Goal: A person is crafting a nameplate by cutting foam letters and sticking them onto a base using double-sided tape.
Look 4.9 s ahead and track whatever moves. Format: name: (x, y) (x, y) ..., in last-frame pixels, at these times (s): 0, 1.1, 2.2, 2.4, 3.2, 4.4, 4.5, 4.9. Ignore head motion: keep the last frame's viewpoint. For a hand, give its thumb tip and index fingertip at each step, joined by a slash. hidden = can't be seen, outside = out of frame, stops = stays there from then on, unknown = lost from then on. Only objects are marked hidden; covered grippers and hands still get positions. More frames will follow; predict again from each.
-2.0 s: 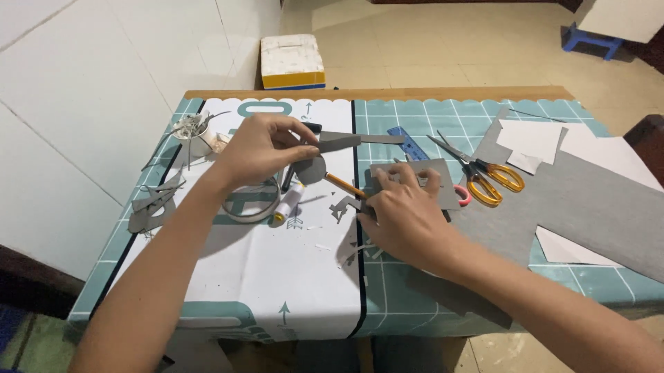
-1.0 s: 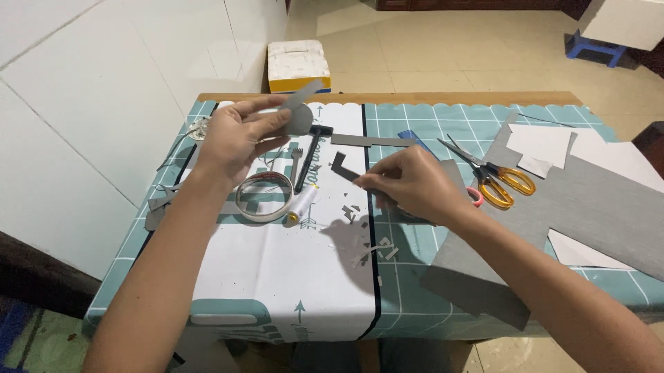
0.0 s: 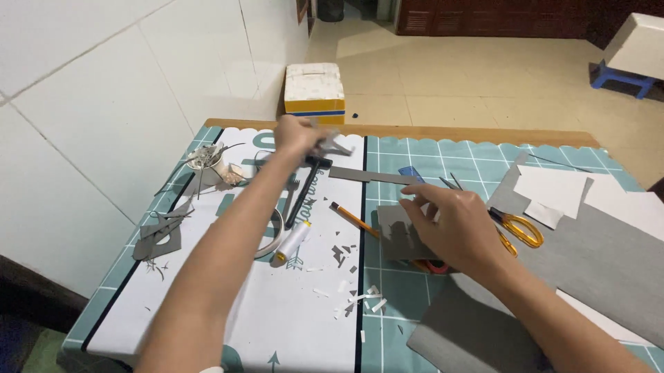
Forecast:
roll of double-sided tape: (261, 230) (261, 230) (242, 239) (247, 191) (265, 180) (264, 164) stops
left hand: (328, 135)/(325, 130) (250, 188)/(260, 187) (233, 219)/(230, 217) (241, 186)/(236, 184) (238, 255)/(247, 223) (273, 175)/(267, 176) (269, 173)/(273, 166) (270, 177)/(276, 185)
right hand: (410, 207)/(403, 190) (399, 228)/(393, 213) (401, 224)/(395, 211) (401, 225)/(394, 212) (390, 225)/(390, 217) (414, 203)/(425, 203) (414, 202)/(424, 202) (407, 206)/(417, 205)

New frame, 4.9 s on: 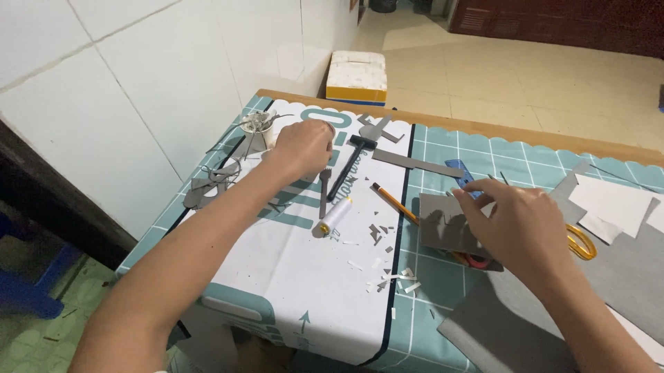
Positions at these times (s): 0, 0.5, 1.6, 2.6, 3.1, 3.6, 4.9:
black hammer-shaped piece: (349, 166) (349, 166) (355, 140) (346, 146) (341, 149) stops
white thread spool with yellow ends: (335, 216) (335, 216) (335, 216) (359, 144) stops
gray foam nameplate with letters: (455, 225) (454, 227) (453, 225) (475, 222) (481, 232) (467, 232) (465, 230)
left hand: (316, 150)/(321, 159) (320, 169)/(295, 187) (335, 144)/(346, 147) (380, 154)/(383, 142) (333, 229)/(322, 203) (446, 363)/(465, 305) (347, 235)/(327, 191)
right hand: (457, 194)/(466, 197) (454, 199)/(461, 200) (447, 205)/(453, 204) (421, 227)/(423, 215) (391, 236)/(404, 216) (455, 188)/(444, 160) (465, 197)/(478, 161)

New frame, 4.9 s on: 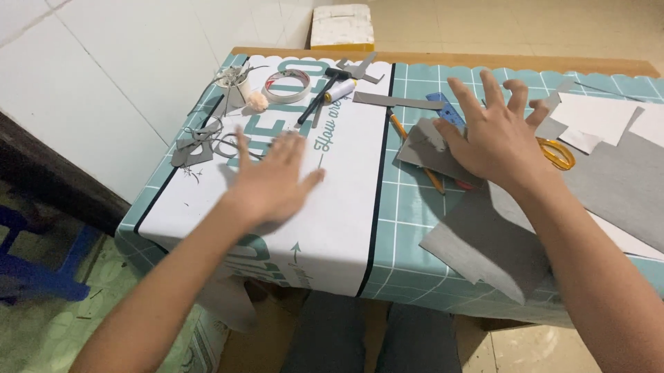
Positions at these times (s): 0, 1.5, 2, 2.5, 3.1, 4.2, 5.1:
gray foam offcut with holes: (193, 151) (195, 150) (219, 171) (231, 161) stops
left hand: (325, 169)/(304, 132) (184, 111)/(183, 102) (220, 156)/(191, 125) (243, 108)/(227, 73) (238, 80)/(236, 82) (239, 73)/(227, 40) (222, 45)/(219, 27)
right hand: (438, 121)/(450, 83) (428, 136)/(432, 97) (428, 132)/(434, 96) (425, 133)/(434, 94) (426, 136)/(434, 95) (307, 163)/(297, 165) (338, 101)/(338, 107)

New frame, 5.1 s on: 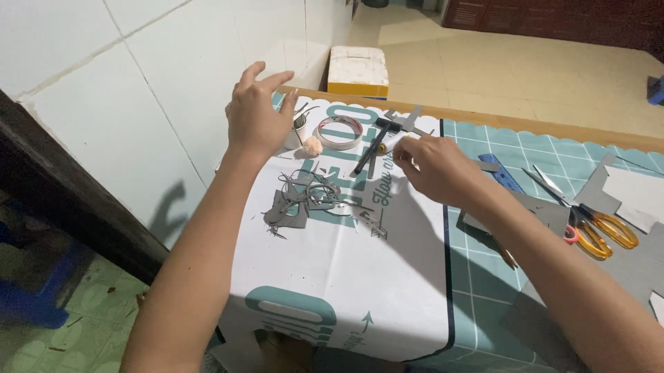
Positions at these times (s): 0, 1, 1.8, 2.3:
left hand: (293, 92)/(290, 74) (284, 96)/(292, 96) (276, 119)/(266, 113) (280, 115)/(290, 110)
right hand: (404, 158)/(400, 164) (401, 179)/(395, 169) (401, 189)/(393, 175) (405, 191)/(396, 171)

